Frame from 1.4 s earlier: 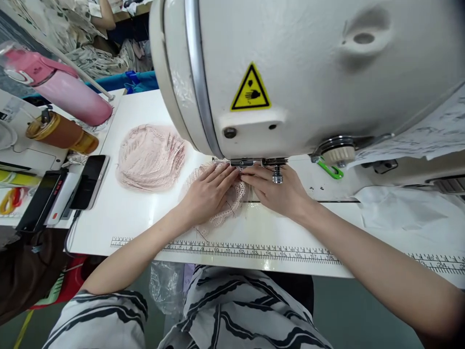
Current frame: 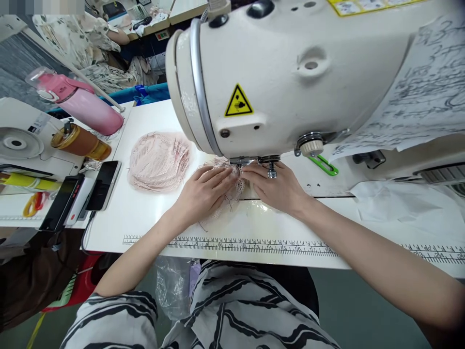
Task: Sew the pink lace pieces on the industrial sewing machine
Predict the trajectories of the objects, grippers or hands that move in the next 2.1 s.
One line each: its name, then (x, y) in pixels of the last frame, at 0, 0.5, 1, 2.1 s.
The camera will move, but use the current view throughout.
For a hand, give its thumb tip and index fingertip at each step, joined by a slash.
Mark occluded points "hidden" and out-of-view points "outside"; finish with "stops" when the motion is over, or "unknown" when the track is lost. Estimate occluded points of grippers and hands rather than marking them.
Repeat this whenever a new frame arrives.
pink lace piece: (218, 192) (217, 184) (222, 179) (214, 177)
left hand: (226, 191)/(240, 179) (198, 211)/(205, 207) (216, 185)/(224, 191) (225, 188)/(239, 176)
right hand: (254, 176)/(243, 175) (252, 186)/(241, 184) (245, 185)/(239, 183) (241, 188)/(235, 190)

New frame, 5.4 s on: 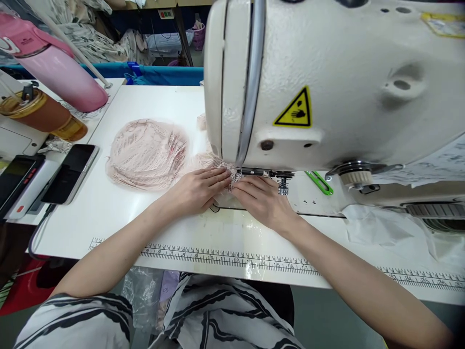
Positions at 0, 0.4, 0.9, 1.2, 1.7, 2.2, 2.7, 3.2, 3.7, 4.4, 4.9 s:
left hand: (218, 191)/(235, 182) (220, 194)/(232, 181) (226, 197)/(234, 180) (230, 197)/(233, 180) (233, 196)/(236, 178) (235, 195)/(239, 181) (226, 190)/(230, 187) (221, 186)/(229, 177) (232, 199)/(223, 202) (230, 202)/(222, 210) (230, 207)/(240, 185)
right hand: (245, 190)/(234, 193) (239, 192)/(233, 192) (241, 190)/(234, 191) (244, 188)/(236, 188) (250, 184)/(243, 184) (252, 186)/(241, 179) (252, 184)/(241, 186) (247, 185)/(240, 188) (245, 200)/(239, 207) unknown

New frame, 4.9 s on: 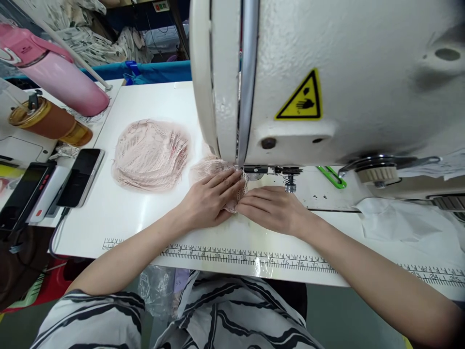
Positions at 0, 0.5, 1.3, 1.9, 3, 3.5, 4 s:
pink lace piece: (219, 178) (220, 180) (219, 180) (221, 179) (217, 171) (217, 168) (216, 167)
left hand: (235, 206)/(245, 182) (225, 202)/(240, 182) (232, 200)/(242, 177) (232, 198)/(245, 177) (226, 189)/(239, 181) (228, 187)/(238, 177) (232, 187)/(239, 176)
right hand: (246, 203)/(241, 208) (235, 208)/(234, 212) (245, 201)/(237, 204) (254, 187)/(251, 195) (246, 191)/(238, 195) (254, 183)/(243, 187) (251, 178)/(242, 178)

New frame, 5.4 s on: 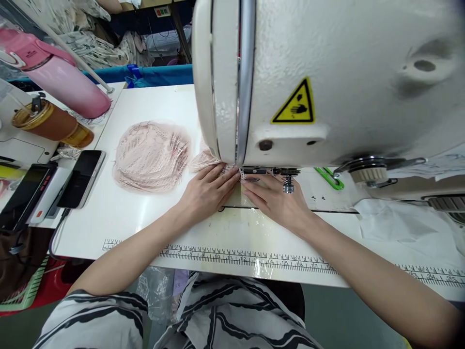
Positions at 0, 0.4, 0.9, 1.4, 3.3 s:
pink lace piece: (152, 155) (152, 155) (152, 155) (152, 155) (234, 230)
left hand: (232, 187)/(240, 175) (232, 187)/(240, 173) (233, 187)/(239, 171) (213, 170)/(212, 161) (244, 218)/(256, 194)
right hand: (247, 189)/(244, 182) (247, 189)/(243, 176) (248, 184)/(245, 171) unknown

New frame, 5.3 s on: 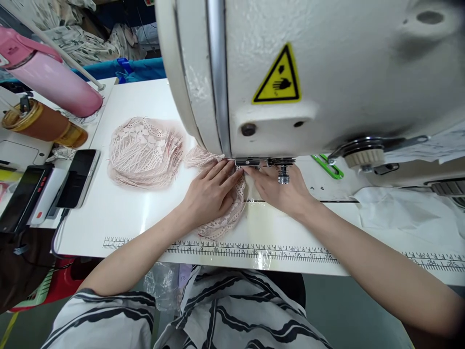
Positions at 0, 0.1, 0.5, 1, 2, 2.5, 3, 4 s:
pink lace piece: (222, 202) (223, 202) (224, 204) (220, 202) (218, 188) (216, 186) (218, 185) (214, 182)
left hand: (230, 190)/(242, 170) (230, 190)/(242, 169) (232, 195)/(241, 184) (209, 236)/(216, 235) (232, 197)/(225, 206) (225, 199)/(232, 199) (226, 199)/(235, 195) (227, 193)/(234, 189)
right hand: (247, 175)/(240, 169) (252, 172)/(242, 171) (258, 180)/(244, 181) (254, 195)/(250, 203) (246, 203)/(241, 202) unknown

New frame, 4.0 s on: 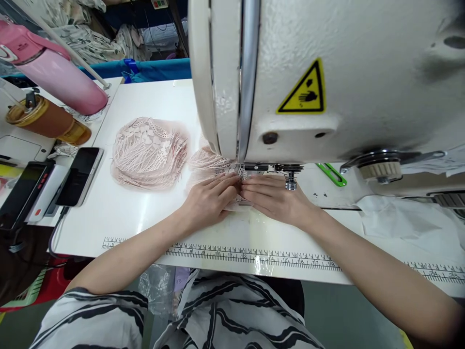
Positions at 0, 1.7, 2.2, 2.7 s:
pink lace piece: (219, 185) (221, 177) (223, 178) (218, 174)
left hand: (231, 197)/(238, 193) (236, 193)/(242, 175) (235, 191)/(245, 184) (226, 185)/(236, 181)
right hand: (248, 195)/(241, 196) (252, 176)/(245, 175) unknown

